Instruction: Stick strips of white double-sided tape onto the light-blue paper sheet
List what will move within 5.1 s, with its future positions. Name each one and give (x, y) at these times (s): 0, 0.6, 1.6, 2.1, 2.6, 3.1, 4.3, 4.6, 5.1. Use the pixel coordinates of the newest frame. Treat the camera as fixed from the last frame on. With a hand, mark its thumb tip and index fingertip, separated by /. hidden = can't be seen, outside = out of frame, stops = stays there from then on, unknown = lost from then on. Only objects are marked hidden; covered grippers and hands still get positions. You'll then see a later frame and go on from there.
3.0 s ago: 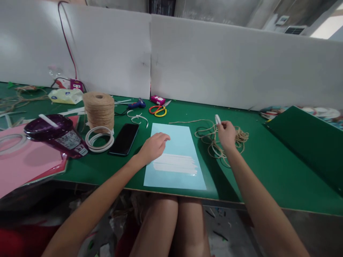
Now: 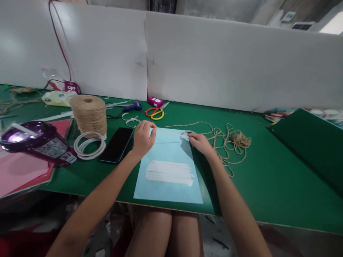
thin white tape roll: (190, 133) (193, 132) (210, 130) (209, 132) stops
white tape strip: (170, 130) (174, 131) (173, 130) (173, 132) (171, 132) (171, 132) (169, 160) (169, 160) (170, 151)
left hand: (155, 128)/(155, 130) (160, 133)/(161, 133) (157, 133)/(159, 133) (158, 134)/(160, 132) (158, 135)/(161, 132) (154, 131)/(154, 129) (148, 156)/(147, 160) (148, 156)/(147, 160) (146, 143)/(147, 145)
right hand: (190, 138)/(186, 139) (195, 135)/(193, 139) (213, 133)/(208, 133) (186, 141)/(181, 138) (184, 138)/(181, 137) (190, 140)/(189, 141) (189, 160)/(195, 165) (189, 160)/(194, 165) (197, 155)/(198, 160)

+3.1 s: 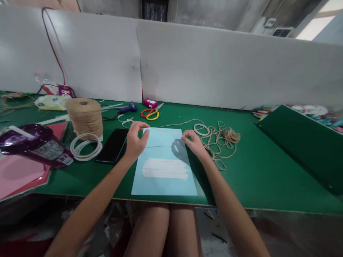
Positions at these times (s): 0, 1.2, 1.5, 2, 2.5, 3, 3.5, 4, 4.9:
white tape strip: (165, 131) (164, 157) (165, 158) (165, 148) (179, 159) (177, 164) (150, 145) (155, 150) (150, 169)
left hand: (149, 130)/(149, 128) (145, 154)/(144, 158) (145, 155)/(144, 159) (142, 142)/(143, 144) (178, 162)/(181, 159) (182, 164)/(180, 169) (160, 144)/(159, 147) (163, 150)/(162, 152) (154, 147)/(163, 159)
right hand: (184, 137)/(183, 138) (184, 157)/(189, 161) (184, 157)/(189, 161) (189, 150)/(191, 154) (186, 160)/(183, 163) (182, 169)/(176, 171) (208, 172)/(208, 177) (208, 174)/(207, 175) (165, 162)/(164, 161)

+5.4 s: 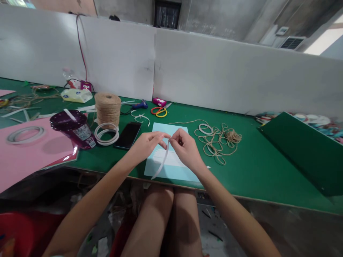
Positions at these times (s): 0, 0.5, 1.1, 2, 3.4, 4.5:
white tape strip: (163, 161) (161, 163) (155, 158) (166, 153) (175, 142) (174, 149)
left hand: (164, 135)/(170, 143) (163, 136)/(170, 137) (166, 146)/(170, 136) (166, 157)/(172, 134) (158, 141)/(159, 143) (160, 145)/(165, 142)
right hand: (171, 140)/(175, 144) (170, 143)/(172, 147) (172, 140)/(176, 140) (171, 150)/(173, 153) (191, 142)/(193, 146) (189, 152)/(189, 154)

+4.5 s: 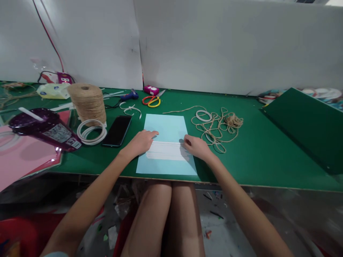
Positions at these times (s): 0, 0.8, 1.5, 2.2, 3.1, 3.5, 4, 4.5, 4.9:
thin white tape roll: (204, 116) (204, 116) (204, 116) (204, 116) (204, 116) (204, 116) (202, 114) (201, 104) (169, 109)
left hand: (153, 139)/(158, 135) (152, 139)/(159, 135) (147, 139)/(154, 133) (155, 139)/(158, 135) (149, 158)/(153, 144) (148, 149)/(152, 135) (154, 136)/(159, 132) (164, 123)/(169, 123) (165, 116)/(166, 107)
right hand: (186, 143)/(186, 145) (186, 143)/(185, 145) (186, 142)/(185, 143) (175, 160)/(171, 144) (199, 149)/(193, 139) (204, 130)/(201, 126) (204, 118)/(203, 120) (197, 112)/(195, 112) (174, 115)/(174, 117)

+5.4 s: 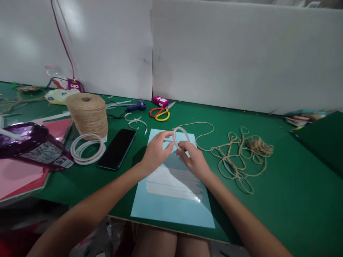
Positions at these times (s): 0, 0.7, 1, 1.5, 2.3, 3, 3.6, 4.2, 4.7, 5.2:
thin white tape roll: (182, 138) (186, 140) (186, 144) (196, 138) (198, 136) (226, 140) (230, 143) stops
white tape strip: hidden hidden (172, 140) (176, 139) (181, 141) (178, 134) (176, 141) (175, 151) (175, 167) (172, 167)
left hand: (172, 143)/(174, 135) (173, 145)/(172, 146) (166, 136)/(166, 138) (163, 135)/(162, 137) (165, 141)/(166, 143) (161, 133)/(160, 134) (161, 133)/(161, 134) (153, 147)/(152, 149) (154, 164)/(154, 165) (152, 164)/(153, 166)
right hand: (178, 150)/(177, 151) (180, 151)/(177, 149) (179, 152)/(178, 157) (196, 146)/(188, 144) (199, 144)/(192, 137) (222, 142)/(221, 137) (199, 147)/(195, 151) (199, 157)/(205, 165) (196, 170)/(204, 181) (193, 171)/(200, 182)

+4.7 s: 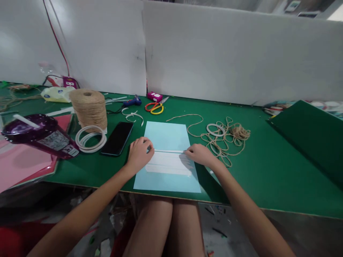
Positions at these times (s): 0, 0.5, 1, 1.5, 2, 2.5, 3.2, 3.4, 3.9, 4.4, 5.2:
right hand: (187, 152)/(193, 160) (184, 153)/(190, 161) (184, 153)/(189, 161) (185, 154)/(190, 161) (193, 152)/(199, 161) (183, 159)/(181, 161) (185, 154)/(185, 156) (186, 153)/(185, 155) (186, 152)/(186, 155) (188, 149)/(187, 151) (188, 154)/(193, 158)

